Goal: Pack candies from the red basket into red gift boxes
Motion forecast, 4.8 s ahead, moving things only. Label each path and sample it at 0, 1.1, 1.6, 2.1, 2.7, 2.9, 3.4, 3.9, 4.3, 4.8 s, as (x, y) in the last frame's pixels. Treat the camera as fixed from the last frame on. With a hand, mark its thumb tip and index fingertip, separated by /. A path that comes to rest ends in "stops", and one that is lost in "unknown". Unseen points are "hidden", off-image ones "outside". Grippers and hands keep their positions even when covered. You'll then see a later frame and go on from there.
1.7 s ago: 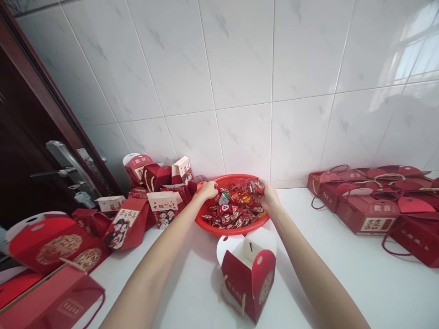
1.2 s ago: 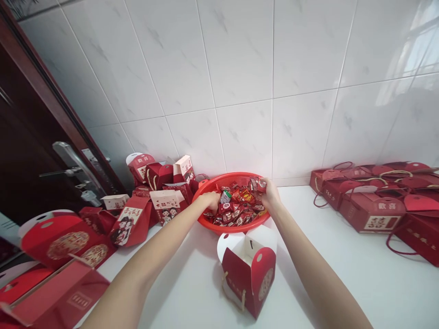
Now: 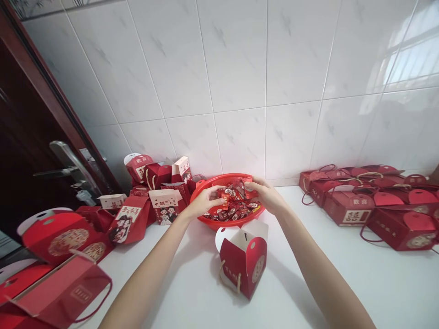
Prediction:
red gift box with gold emblem and rope handles: (243, 260) (244, 267) (245, 267) (250, 273) (249, 283) (250, 283) (250, 285) (251, 280) (252, 271) (253, 275)
handful of red wrapped candies: (237, 192) (235, 230) (241, 275) (241, 275) hidden hidden hidden hidden hidden hidden
left hand: (229, 200)/(229, 189) (220, 267)/(228, 242) (225, 269)/(231, 238) (233, 255)/(214, 258) (238, 256)/(229, 257) (246, 260)/(250, 247) (256, 263)/(240, 265) (245, 273)/(246, 255) (247, 259)/(255, 242) (236, 272)/(256, 248)
right hand: (244, 183)/(243, 184) (237, 233)/(246, 236) (244, 235)/(241, 237) (263, 252)/(284, 265) (267, 270)/(257, 262) (264, 274)/(258, 262) (258, 271)/(256, 252) (264, 258)/(256, 253) (266, 259)/(271, 264) (287, 241)/(280, 235)

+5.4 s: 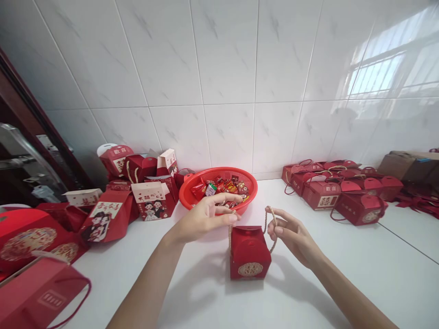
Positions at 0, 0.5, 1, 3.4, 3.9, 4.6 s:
red gift box with gold emblem and rope handles: (249, 254) (252, 240) (254, 235) (341, 210) stops
red gift box with gold emblem and rounded flaps: (24, 240) (24, 240) hidden (30, 242) (185, 210) (240, 243)
left hand: (240, 217)/(242, 201) (255, 229)/(264, 211) (265, 244)/(271, 215) (19, 219)/(4, 228) (170, 198)/(164, 198) (240, 252)/(239, 254)
right hand: (274, 225)/(264, 210) (253, 225)/(251, 210) (256, 218)/(254, 204) (335, 208)/(341, 190) (323, 213)/(326, 202) (240, 232)/(235, 240)

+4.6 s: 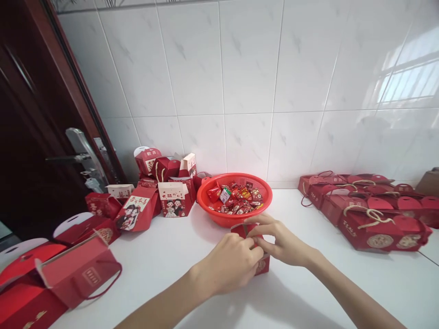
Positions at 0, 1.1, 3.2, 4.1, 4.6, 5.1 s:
red gift box with gold emblem and rounded flaps: (252, 249) (240, 249) (240, 239) stops
left hand: (253, 257)/(252, 260) (234, 276)/(237, 240) (233, 193)/(238, 190) unknown
right hand: (254, 237)/(249, 245) (252, 268)/(249, 235) (247, 184)/(247, 184) (248, 182)/(248, 182) (257, 179)/(259, 176) (245, 191)/(245, 190)

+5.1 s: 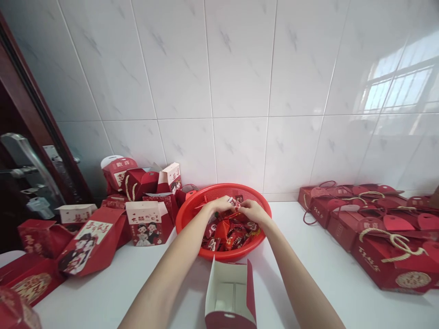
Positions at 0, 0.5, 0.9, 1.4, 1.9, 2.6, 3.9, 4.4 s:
handful of red wrapped candies: (235, 206) (239, 191) (241, 191) (240, 190) (245, 192) (246, 192) (257, 194) (257, 194)
left hand: (234, 211)/(234, 209) (240, 197)/(236, 190) (238, 190)/(233, 190) (238, 183)/(236, 185) (242, 195)/(243, 189) (246, 202)/(246, 178) unknown
right hand: (239, 210)/(239, 209) (249, 200)/(250, 191) (251, 196)/(255, 188) (246, 192)/(253, 193) (247, 191)/(253, 191) (244, 193)/(249, 191) (253, 195)/(257, 188) (253, 192)/(258, 189)

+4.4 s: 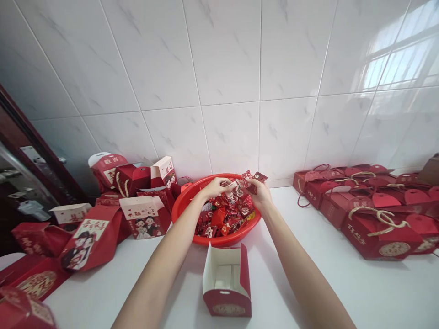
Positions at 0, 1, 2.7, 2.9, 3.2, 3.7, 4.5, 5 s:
left hand: (237, 189)/(233, 190) (234, 206)/(243, 200) (239, 206)/(250, 204) (238, 208)/(247, 207) (233, 197)/(237, 199) (239, 205)/(241, 205) (234, 178)/(230, 168) (239, 183)/(237, 177)

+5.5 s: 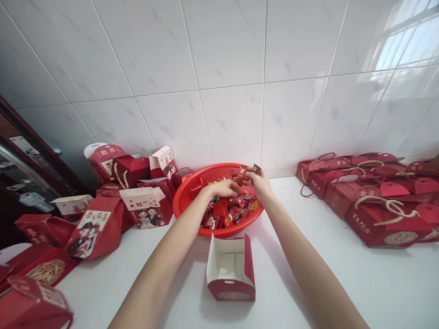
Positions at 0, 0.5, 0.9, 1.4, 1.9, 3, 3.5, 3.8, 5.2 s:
left hand: (236, 197)/(240, 196) (235, 204)/(240, 198) (236, 183)/(239, 177) (242, 179)/(244, 169) (232, 182)/(240, 171) (238, 197)/(241, 195) (237, 198)/(241, 197) (240, 209)/(244, 207) (242, 192)/(240, 194)

